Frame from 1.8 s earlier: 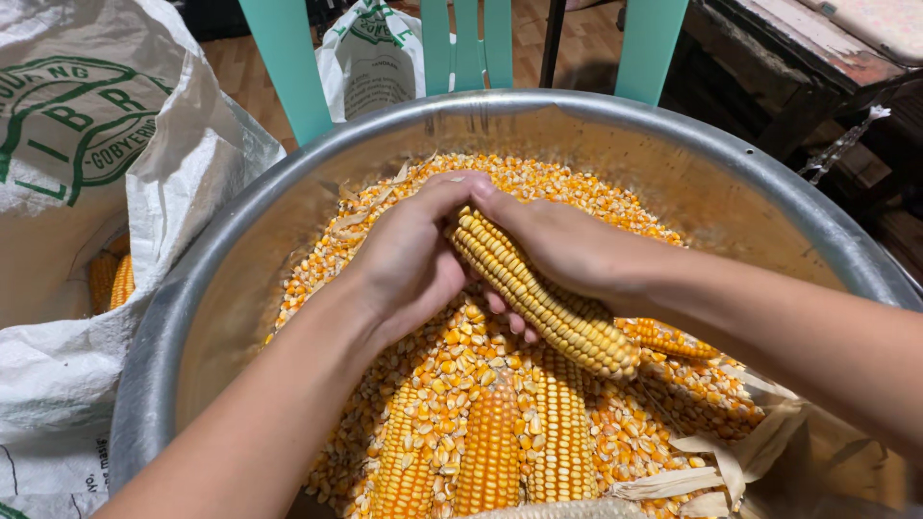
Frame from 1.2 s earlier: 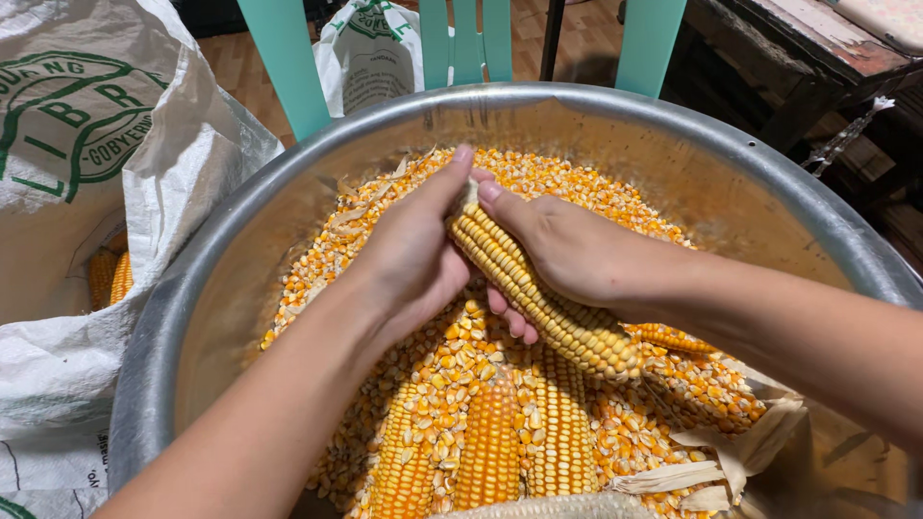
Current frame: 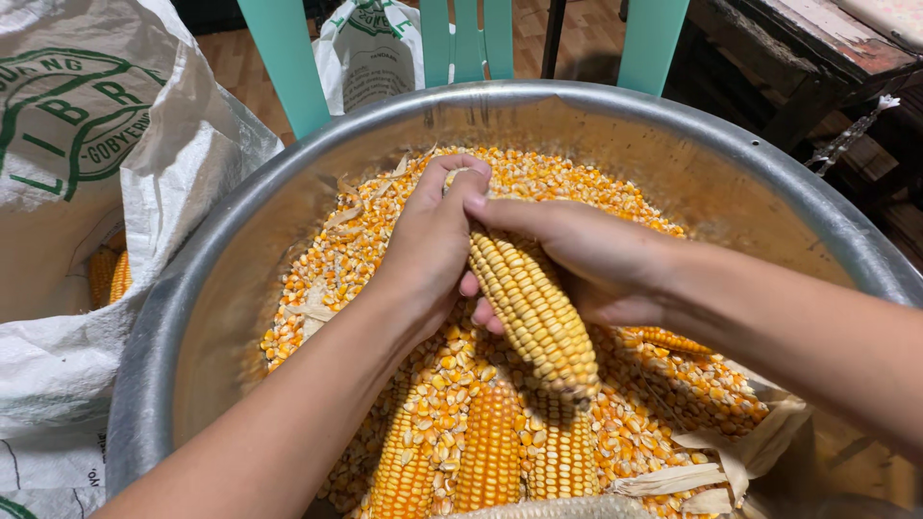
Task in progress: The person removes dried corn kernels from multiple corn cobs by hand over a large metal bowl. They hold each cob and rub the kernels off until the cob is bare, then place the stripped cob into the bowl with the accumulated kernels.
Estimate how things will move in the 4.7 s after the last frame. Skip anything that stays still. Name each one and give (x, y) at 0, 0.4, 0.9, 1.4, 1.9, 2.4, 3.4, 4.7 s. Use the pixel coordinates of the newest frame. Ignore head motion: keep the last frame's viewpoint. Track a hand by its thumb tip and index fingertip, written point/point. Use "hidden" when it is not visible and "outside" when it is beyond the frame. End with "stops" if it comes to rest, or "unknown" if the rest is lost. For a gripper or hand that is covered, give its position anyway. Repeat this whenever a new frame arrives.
dried corn cob: (525, 294) (543, 277) (547, 273) (529, 284) (529, 288) (532, 295) (519, 255) (535, 233)
left hand: (481, 169)/(489, 173) (469, 168)/(493, 168) (469, 175)/(488, 169) (453, 160)/(484, 186) (445, 163)/(476, 190) (468, 180)/(477, 174) (514, 183)/(529, 222) (530, 197)/(541, 247)
right hand: (482, 191)/(459, 251) (504, 177)/(479, 243) (498, 179)/(496, 264) (491, 190)/(483, 270) (489, 180)/(487, 269) (483, 163)/(444, 210) (515, 139)/(534, 187) (553, 128)/(554, 170)

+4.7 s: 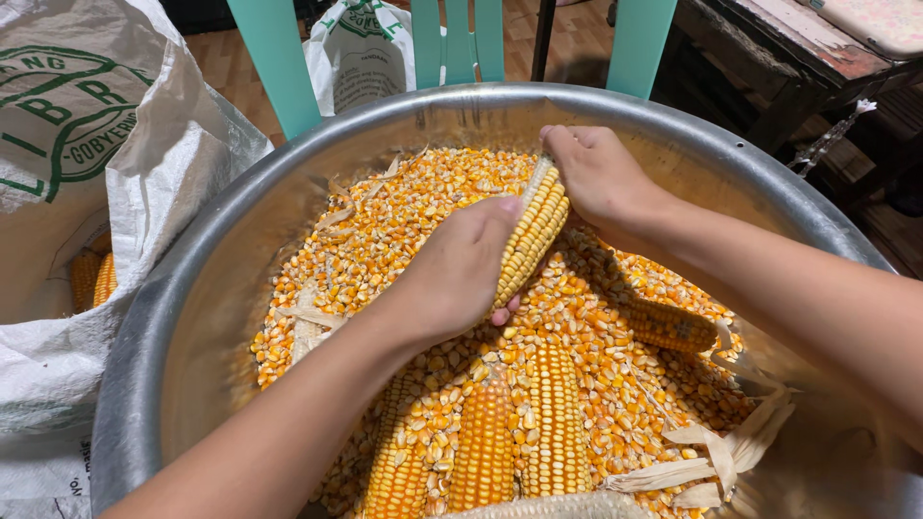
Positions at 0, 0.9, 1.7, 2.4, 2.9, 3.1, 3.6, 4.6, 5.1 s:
dried corn cob: (528, 234) (539, 216) (551, 202) (509, 233) (501, 258) (495, 253) (503, 255) (515, 242) (515, 237)
left hand: (522, 198)/(533, 248) (520, 200)/(537, 243) (527, 211)/(547, 246) (498, 184)/(513, 234) (507, 185)/(512, 258) (504, 178)/(497, 247) (517, 184)/(545, 247) (541, 205)/(507, 234) (578, 238)/(514, 206)
right hand: (544, 129)/(546, 171) (567, 112)/(564, 147) (578, 104)/(565, 130) (529, 128)/(536, 163) (513, 147)/(524, 191) (516, 148)/(530, 189) (525, 138)/(533, 184) (526, 144)/(536, 190) (521, 148)/(516, 188)

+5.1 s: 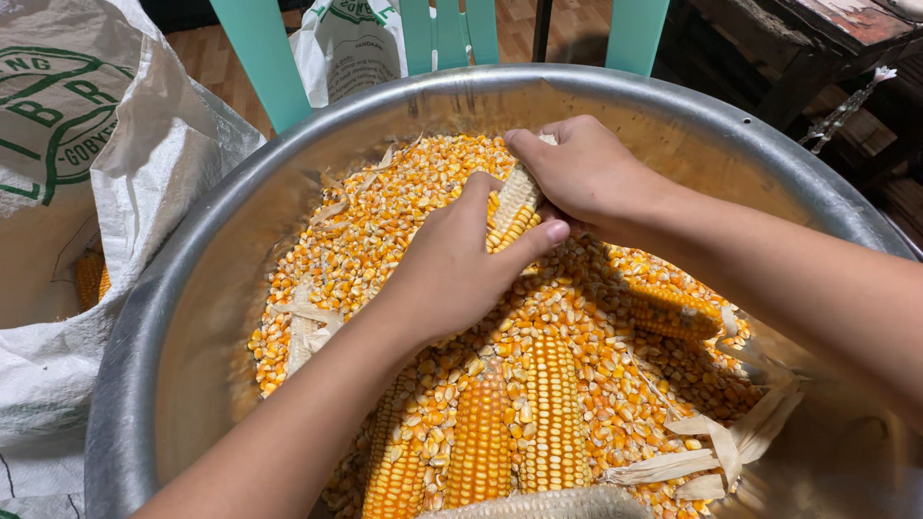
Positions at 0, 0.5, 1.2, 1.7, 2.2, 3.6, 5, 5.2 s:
dried corn cob: (505, 228) (500, 226) (496, 232) (496, 217) (491, 230) (494, 219) (524, 208) (522, 208)
left hand: (565, 227)/(502, 197) (525, 198)/(491, 214) (501, 187)/(488, 203) (526, 217)/(487, 207) (535, 235)/(517, 214) (535, 244)/(519, 231) (501, 186)/(517, 261) (498, 180)/(525, 263)
right hand: (509, 136)/(506, 178) (502, 144)/(513, 184) (498, 151)/(513, 201) (517, 132)/(535, 182) (517, 130)/(541, 179) (505, 115)/(517, 155) (548, 125)/(545, 156) (552, 127)/(551, 156)

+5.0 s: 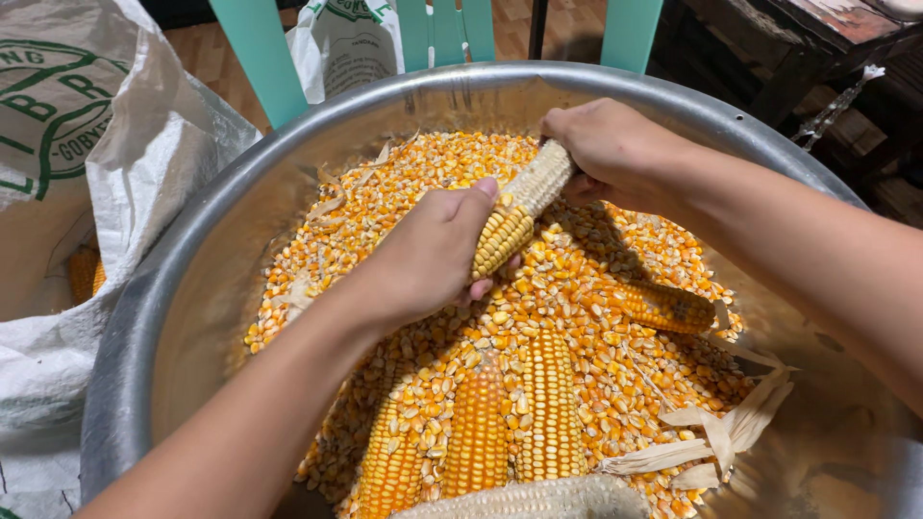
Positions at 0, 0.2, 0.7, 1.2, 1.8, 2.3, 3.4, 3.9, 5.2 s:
dried corn cob: (519, 205) (517, 204) (529, 198) (523, 207) (522, 191) (532, 218) (493, 228) (504, 228) (497, 237)
left hand: (496, 182)/(511, 257) (493, 176)/(520, 258) (479, 177)/(505, 245) (499, 193)/(491, 245) (465, 184)/(465, 234) (454, 165)/(473, 212) (443, 139)/(468, 172) (439, 132)/(472, 172) (464, 165)/(469, 174)
right hand: (542, 123)/(539, 153) (546, 125)/(545, 154) (559, 127)/(564, 152) (555, 121)/(569, 150) (550, 123)/(564, 157) (480, 184)/(557, 220) (464, 155)/(445, 197) (469, 159)/(451, 203) (464, 145)/(446, 203)

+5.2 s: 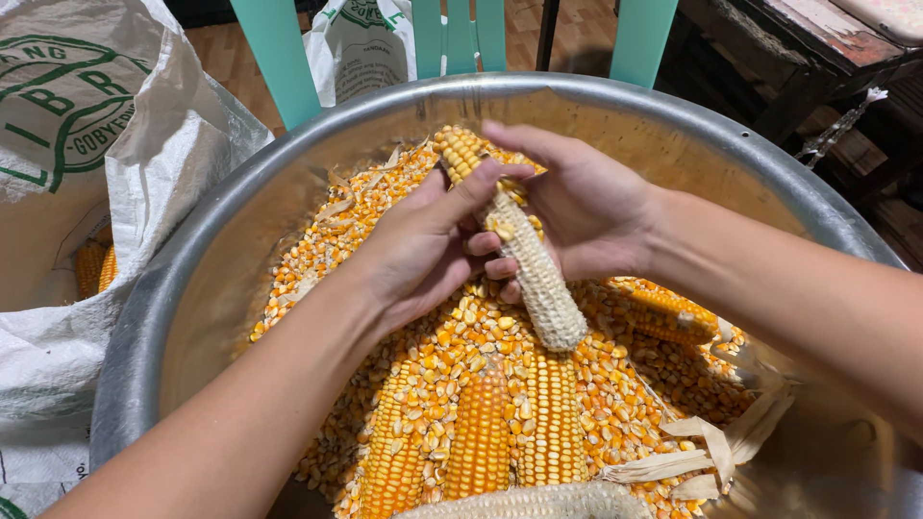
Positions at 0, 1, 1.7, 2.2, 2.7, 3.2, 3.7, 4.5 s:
dried corn cob: (513, 239) (527, 239) (526, 249) (540, 241) (543, 247) (544, 256) (555, 263) (562, 263)
left hand: (485, 167)/(487, 176) (506, 184)/(490, 193) (489, 207)/(533, 168) (457, 139)/(496, 160) (525, 185)/(524, 166) (475, 146)/(518, 161) (528, 214)/(522, 168) (473, 160)/(512, 174)
right hand: (485, 147)/(464, 203) (470, 148)/(498, 231) (460, 146)/(488, 232) (473, 127)/(499, 224) (465, 136)/(513, 223) (475, 128)/(513, 232) (472, 156)/(499, 224) (479, 147)/(533, 233)

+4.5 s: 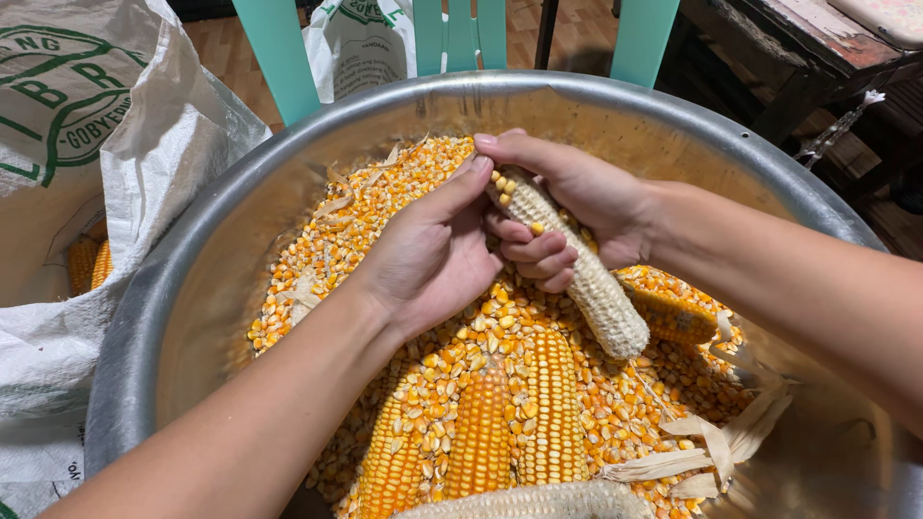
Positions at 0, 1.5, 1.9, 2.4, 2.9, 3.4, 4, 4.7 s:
dried corn cob: (565, 259) (557, 234) (553, 230) (533, 255) (535, 268) (539, 247) (511, 252) (498, 200)
left hand: (477, 155)/(516, 169) (493, 165)/(509, 107) (466, 135)/(498, 148) (465, 142)/(510, 140) (464, 152)/(484, 166) (506, 180)/(538, 189) (488, 186)/(526, 184) (470, 186)/(495, 163)
right hand: (483, 141)/(537, 228) (507, 124)/(502, 189) (494, 136)/(482, 207) (493, 151)/(464, 201) (498, 138)/(470, 177) (529, 120)/(492, 147) (517, 124)/(487, 143) (526, 83)/(508, 99)

